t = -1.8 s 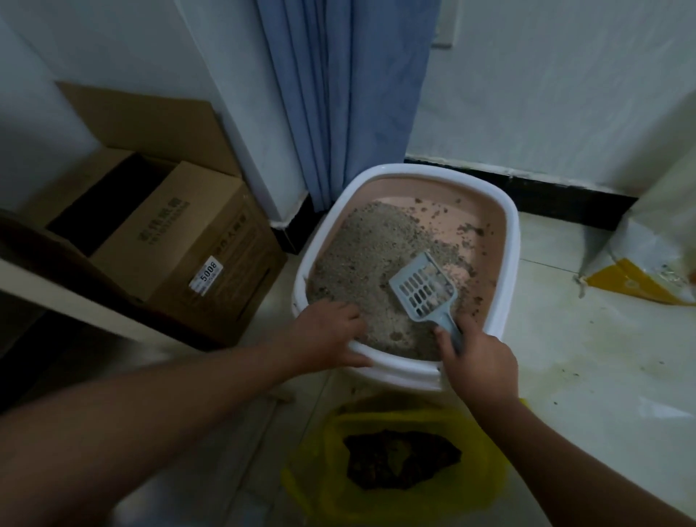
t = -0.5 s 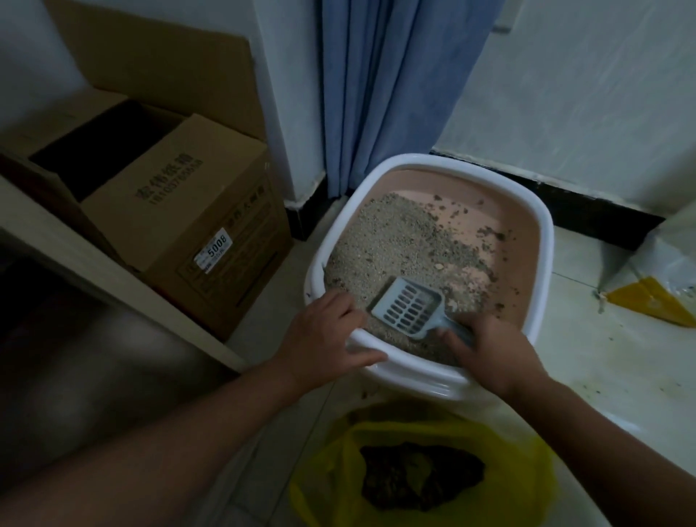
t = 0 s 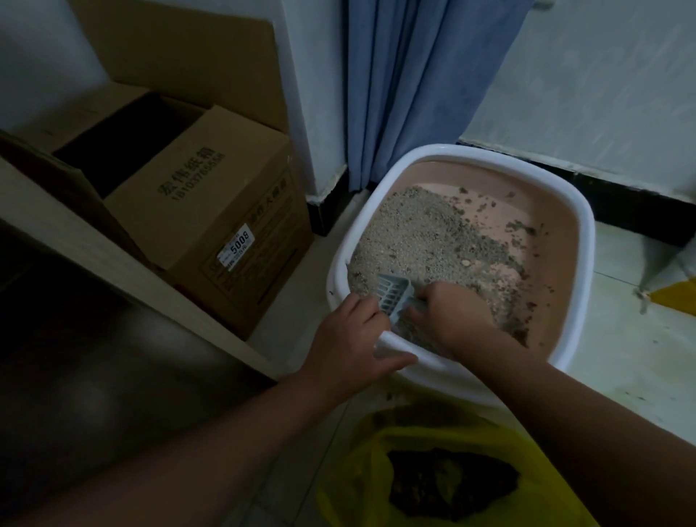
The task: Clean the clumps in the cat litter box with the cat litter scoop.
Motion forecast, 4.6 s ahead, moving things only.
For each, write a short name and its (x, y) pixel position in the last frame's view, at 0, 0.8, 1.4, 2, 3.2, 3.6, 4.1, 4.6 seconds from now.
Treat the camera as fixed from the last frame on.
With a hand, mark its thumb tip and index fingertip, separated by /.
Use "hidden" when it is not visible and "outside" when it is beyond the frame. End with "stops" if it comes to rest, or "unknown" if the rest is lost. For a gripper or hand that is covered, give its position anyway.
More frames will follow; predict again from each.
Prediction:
blue-grey slotted litter scoop: (396, 298) (395, 286) (446, 283) (461, 304) (476, 463) (470, 422) (507, 307) (513, 336)
left hand: (414, 350)/(380, 333) (415, 348)/(379, 332) (416, 353)/(382, 335) (416, 357)/(383, 332) (415, 356)/(381, 335) (413, 355)/(380, 335) (414, 352)/(384, 334) (426, 357)/(389, 335)
right hand: (407, 300)/(417, 302) (411, 298)/(406, 290) (482, 299)/(478, 300) (510, 323)/(513, 328) (513, 437)/(516, 429) (513, 395)/(542, 422) (543, 328)/(541, 347) (549, 328)/(544, 344)

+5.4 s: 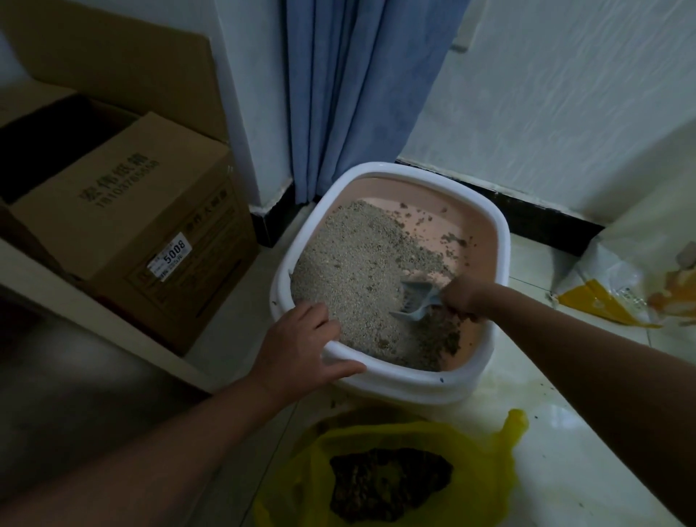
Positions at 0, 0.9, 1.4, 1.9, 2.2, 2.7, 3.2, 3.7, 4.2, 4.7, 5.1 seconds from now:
blue-grey slotted litter scoop: (421, 299) (387, 290) (405, 284) (402, 291) (398, 298) (401, 296) (401, 381) (394, 459) (403, 473) (395, 430) (420, 309)
left hand: (365, 359)/(329, 342) (364, 359)/(328, 342) (365, 360)/(330, 342) (364, 360)/(331, 343) (364, 362)/(331, 343) (363, 362)/(331, 343) (342, 357)/(329, 343) (362, 364)/(330, 341) stops
right hand: (444, 292)/(445, 304) (421, 295)/(410, 307) (443, 299)/(430, 309) (442, 306)/(429, 314) (438, 309)/(425, 318) (441, 309)/(433, 323) (430, 373)/(455, 388) (430, 426)/(437, 432) (436, 448)/(430, 439) (434, 404)/(463, 430) (459, 318)/(473, 352)

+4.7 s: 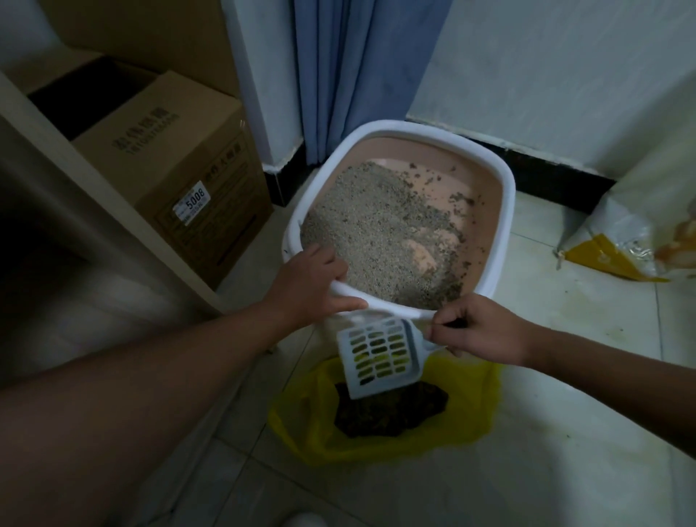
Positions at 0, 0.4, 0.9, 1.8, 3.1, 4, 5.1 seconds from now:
blue-grey slotted litter scoop: (390, 353) (417, 250) (439, 216) (384, 193) (418, 262) (403, 384) (457, 248)
right hand: (427, 332)/(451, 353) (454, 258)/(465, 287) (454, 216)/(462, 221) (396, 198)/(401, 203) (456, 269)/(449, 261) (427, 349)/(428, 346) (466, 217)/(468, 209)

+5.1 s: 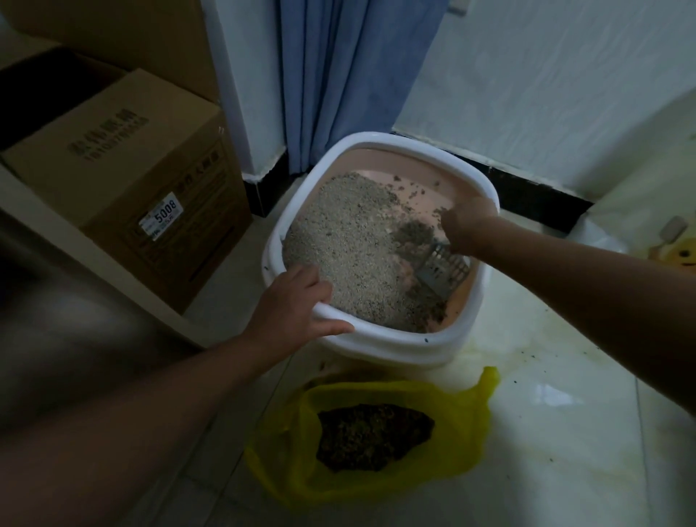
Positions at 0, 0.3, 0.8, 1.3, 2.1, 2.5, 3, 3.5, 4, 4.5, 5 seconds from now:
blue-grey slotted litter scoop: (444, 267) (446, 270) (435, 292) (419, 310) (412, 254) (425, 281) (422, 314) (390, 401) (405, 369) (429, 269) (422, 269)
right hand: (453, 237)/(455, 228) (461, 238)/(464, 232) (447, 266)/(454, 263) (425, 292)/(434, 294) (434, 265)/(440, 269) (451, 286)/(450, 281) (451, 316)/(451, 308) (421, 387)/(425, 368) (433, 361)/(439, 356) (451, 277)/(460, 279) (444, 269)/(453, 278)

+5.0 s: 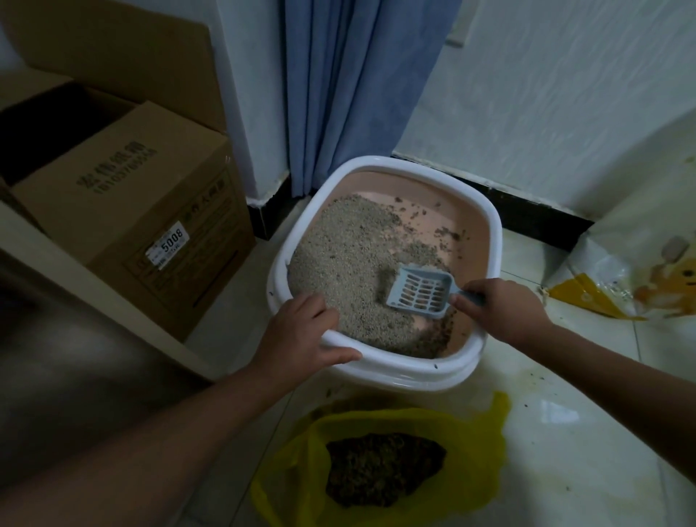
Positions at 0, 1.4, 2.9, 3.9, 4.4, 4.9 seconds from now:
blue-grey slotted litter scoop: (428, 292) (407, 461) (393, 433) (411, 349) (425, 310) (422, 290)
right hand: (451, 292)/(460, 301) (425, 420)/(466, 435) (429, 422)/(428, 404) (449, 352)/(451, 350) (453, 320)/(457, 309) (448, 306)/(452, 292)

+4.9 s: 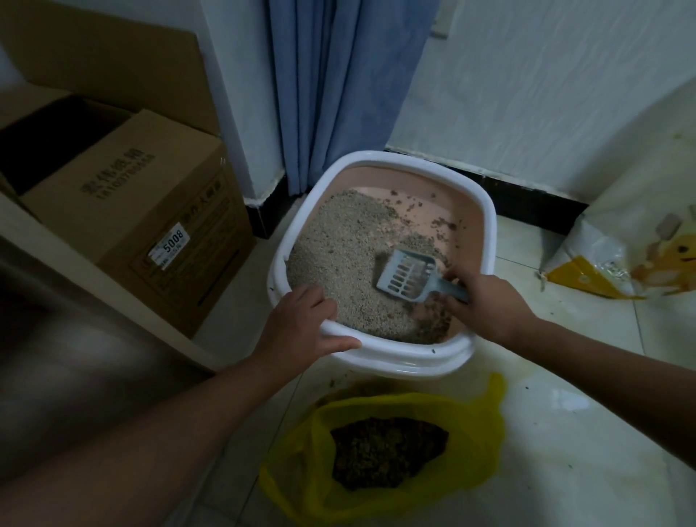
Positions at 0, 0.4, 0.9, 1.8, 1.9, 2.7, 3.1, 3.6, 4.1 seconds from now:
blue-grey slotted litter scoop: (416, 278) (454, 264) (542, 283) (597, 316) (589, 324) (545, 331) (544, 331) (568, 405) (568, 405)
left hand: (358, 336)/(326, 322) (359, 340)/(329, 326) (431, 349)/(417, 326) (475, 338)/(454, 336) (476, 339)/(456, 335) (468, 348)/(448, 341) (464, 349)/(444, 345) (447, 354)/(429, 353) (432, 306)/(413, 302)
right hand: (443, 293)/(447, 279) (472, 277)/(476, 272) (536, 303)/(539, 302) (559, 347)/(545, 343) (547, 353)/(537, 347) (507, 366)/(515, 369) (517, 355)/(511, 361) (497, 368)/(491, 351) (475, 318)/(470, 292)

